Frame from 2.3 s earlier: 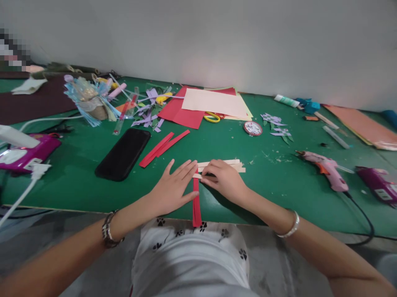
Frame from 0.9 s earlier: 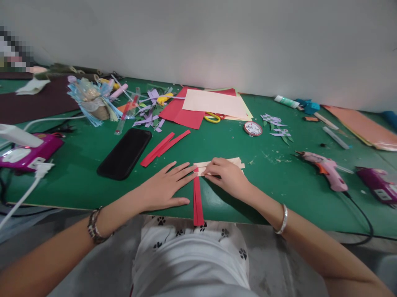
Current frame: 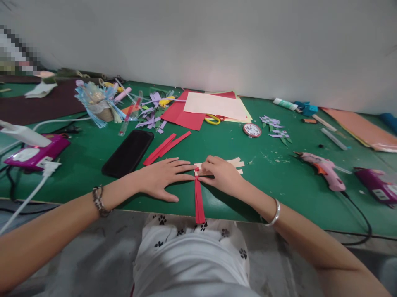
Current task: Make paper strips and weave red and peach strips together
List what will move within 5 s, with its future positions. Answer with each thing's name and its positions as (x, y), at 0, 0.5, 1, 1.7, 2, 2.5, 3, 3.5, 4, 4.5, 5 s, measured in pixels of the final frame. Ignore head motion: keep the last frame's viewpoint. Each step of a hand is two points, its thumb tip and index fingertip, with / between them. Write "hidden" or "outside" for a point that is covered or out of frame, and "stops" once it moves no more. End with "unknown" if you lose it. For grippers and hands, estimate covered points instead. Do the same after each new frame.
right hand: (199, 178)/(203, 175) (198, 178)/(206, 176) (197, 175)/(197, 175) (200, 175)/(198, 176) (201, 172)/(200, 172) (201, 172)/(201, 172) (207, 176)/(203, 172) (204, 187)/(197, 166) (203, 191)/(198, 166) (204, 190)/(198, 166) (217, 163)/(214, 158)

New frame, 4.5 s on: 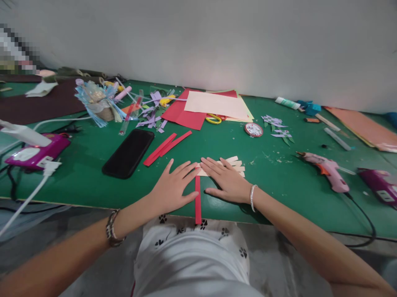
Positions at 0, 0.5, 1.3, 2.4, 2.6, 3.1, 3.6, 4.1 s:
folded red paper strip: (176, 144) (176, 144) (176, 144) (176, 144) (176, 144) (176, 144) (176, 142) (229, 122)
bunch of peach paper strips: (220, 167) (216, 168) (216, 169) (218, 168) (215, 168) (205, 168) stops
right hand: (204, 191)/(198, 166) (218, 163)/(214, 158) (216, 159)/(223, 173) (192, 146)/(194, 169) (189, 153)/(192, 174) (185, 147)/(186, 163) (187, 136)/(183, 136) (227, 120)/(219, 118)

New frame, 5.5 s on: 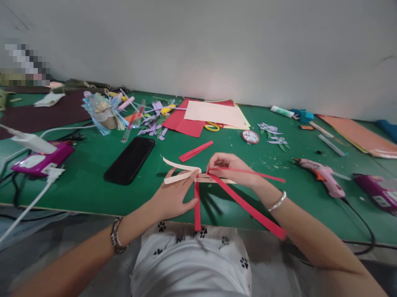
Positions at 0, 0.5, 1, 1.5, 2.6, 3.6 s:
folded red paper strip: (239, 194) (210, 190) (210, 189) (208, 189) (204, 180) (205, 183)
bunch of peach paper strips: (198, 175) (199, 174) (201, 172) (204, 173) (207, 172) (209, 173)
left hand: (196, 196)/(199, 171) (196, 196)/(203, 177) (197, 197)/(205, 182) stops
right hand: (211, 172)/(216, 169) (206, 168)/(203, 169) (204, 166)/(204, 170) (201, 164)/(201, 166) (199, 147)/(196, 145) (187, 151)/(176, 129)

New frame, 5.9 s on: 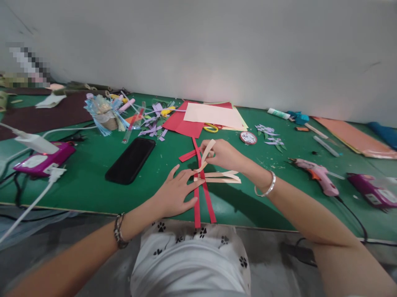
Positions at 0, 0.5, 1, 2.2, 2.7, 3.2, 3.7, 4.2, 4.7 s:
folded red paper strip: (204, 182) (204, 182) (204, 182) (204, 183) (205, 184) (205, 185) (206, 187) (206, 187) (207, 199)
bunch of peach paper strips: (212, 172) (216, 173) (214, 169) (210, 173) (204, 174) (204, 176) (214, 172) (215, 173) (215, 177)
right hand: (207, 159)/(206, 159) (218, 163)/(218, 168) (206, 176)/(202, 177) (195, 169)/(198, 172) (194, 168)/(194, 148) (203, 168)/(201, 156) (209, 179)/(199, 180) (205, 183)/(202, 183) (211, 205)/(205, 206)

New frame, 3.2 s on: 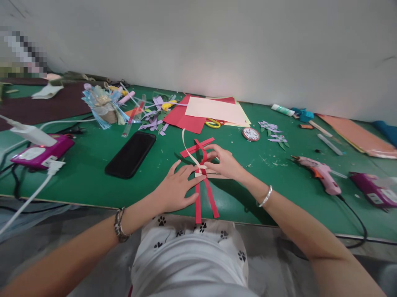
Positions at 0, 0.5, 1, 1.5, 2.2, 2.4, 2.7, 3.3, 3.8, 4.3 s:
folded red paper strip: (207, 181) (208, 184) (207, 183) (209, 196) stops
bunch of peach paper strips: (206, 172) (216, 169) (217, 169) (217, 173) (215, 165) stops
right hand: (204, 164)/(203, 151) (210, 175)/(200, 175) (207, 180)/(203, 179) (213, 201)/(207, 202) (205, 167)/(204, 169) (204, 167)/(204, 168) (206, 168)/(203, 168) (214, 178)/(211, 171) (209, 173)/(210, 169) (215, 170)/(213, 162)

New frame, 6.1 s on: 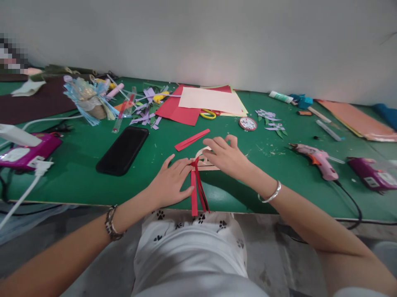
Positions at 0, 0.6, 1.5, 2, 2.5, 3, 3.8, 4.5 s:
right hand: (210, 152)/(207, 156) (199, 144)/(196, 150) (202, 142)/(201, 150) (195, 143)/(195, 150) (213, 146)/(214, 153) (218, 163)/(219, 166) (199, 164)/(196, 163) (200, 167)/(194, 167)

